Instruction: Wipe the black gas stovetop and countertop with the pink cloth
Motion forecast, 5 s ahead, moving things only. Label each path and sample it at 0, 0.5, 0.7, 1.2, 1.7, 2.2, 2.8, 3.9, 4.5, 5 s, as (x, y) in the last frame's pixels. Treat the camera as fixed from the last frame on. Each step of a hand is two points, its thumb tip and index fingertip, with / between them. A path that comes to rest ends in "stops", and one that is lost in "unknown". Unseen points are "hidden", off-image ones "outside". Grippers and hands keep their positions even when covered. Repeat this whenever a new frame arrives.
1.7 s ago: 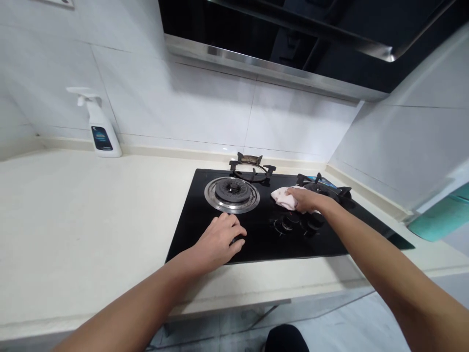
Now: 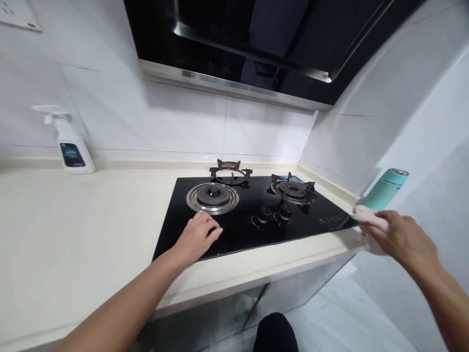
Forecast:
pink cloth: (305, 226) (319, 216) (342, 216) (346, 229) (237, 260) (216, 222) (201, 267) (250, 197) (233, 255) (239, 237)
left hand: (221, 229)/(219, 233) (220, 230)/(219, 231) (221, 230)/(220, 231) (221, 233)/(222, 231) (220, 240)/(223, 231) (153, 257)/(165, 252) (202, 269)/(203, 238) (265, 202)/(259, 195) (255, 262)/(248, 245) (263, 243)/(258, 225)

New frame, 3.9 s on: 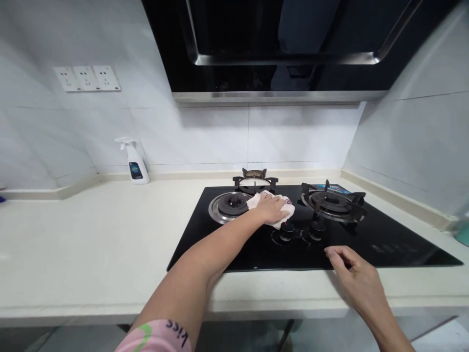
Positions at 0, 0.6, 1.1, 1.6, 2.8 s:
pink cloth: (272, 207) (243, 272) (255, 253) (191, 241) (251, 288)
left hand: (289, 215)/(284, 206) (266, 286)/(261, 264) (279, 264)/(278, 241) (204, 237)/(207, 226) (276, 294)/(279, 281)

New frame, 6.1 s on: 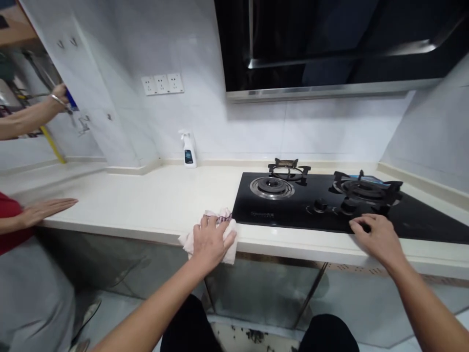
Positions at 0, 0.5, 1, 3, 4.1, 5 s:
pink cloth: (211, 237) (277, 233) (316, 238) (435, 254) hidden (393, 237)
left hand: (233, 231)/(228, 224) (312, 254)/(300, 232) (299, 256)/(306, 229) (265, 229)/(263, 214) stops
right hand: (352, 222)/(352, 223) (361, 218)/(358, 220) (300, 239)/(298, 222) (432, 238)/(438, 243) unknown

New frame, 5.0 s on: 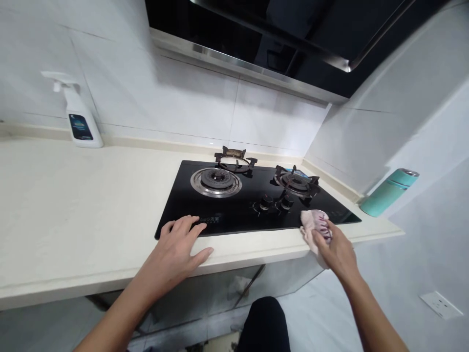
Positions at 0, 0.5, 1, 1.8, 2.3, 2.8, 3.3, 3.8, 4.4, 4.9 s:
pink cloth: (315, 230) (215, 250) (311, 232) (378, 240) (259, 260) (317, 231) (306, 215) (298, 204) (279, 200) (276, 197)
left hand: (208, 246)/(206, 228) (201, 238)/(206, 223) (200, 242)/(203, 226) (206, 244)/(203, 227) (208, 242)/(207, 229) (207, 242)/(207, 231) (209, 245)/(208, 231) (208, 244)/(208, 233) (206, 244)/(207, 231) (205, 247)/(207, 231)
right hand: (315, 231)/(323, 221) (210, 274)/(212, 243) (314, 241)/(316, 228) (368, 243)/(390, 244) (248, 277)/(260, 275) (331, 228)/(348, 220) unknown

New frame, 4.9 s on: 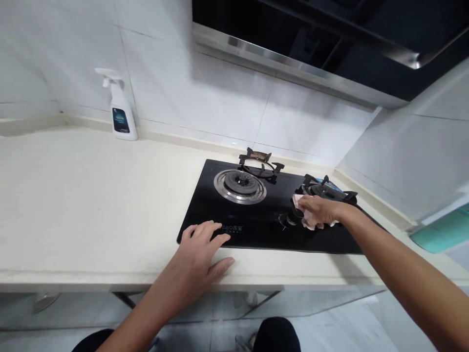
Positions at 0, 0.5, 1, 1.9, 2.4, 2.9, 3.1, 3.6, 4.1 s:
pink cloth: (306, 210) (326, 225) (347, 240) (282, 227) (279, 219) (275, 215) (279, 200) (299, 201) (288, 191)
left hand: (227, 257)/(230, 239) (225, 255)/(229, 239) (228, 254)/(229, 237) (228, 255)/(229, 238) (241, 234)/(239, 224) (271, 213)/(279, 207) (275, 198)/(286, 199) (307, 202)/(310, 197) (296, 187)/(295, 185)

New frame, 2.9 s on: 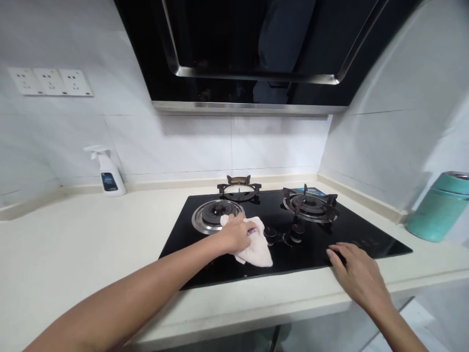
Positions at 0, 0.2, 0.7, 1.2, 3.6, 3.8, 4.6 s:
pink cloth: (251, 241) (256, 224) (281, 219) (270, 210) (172, 226) (164, 248) (125, 339)
left hand: (249, 240)/(257, 231) (254, 222)/(266, 220) (289, 218)/(293, 212) (276, 205)/(277, 202) (178, 225)/(175, 217) (177, 241)/(174, 234) (143, 306)/(140, 299)

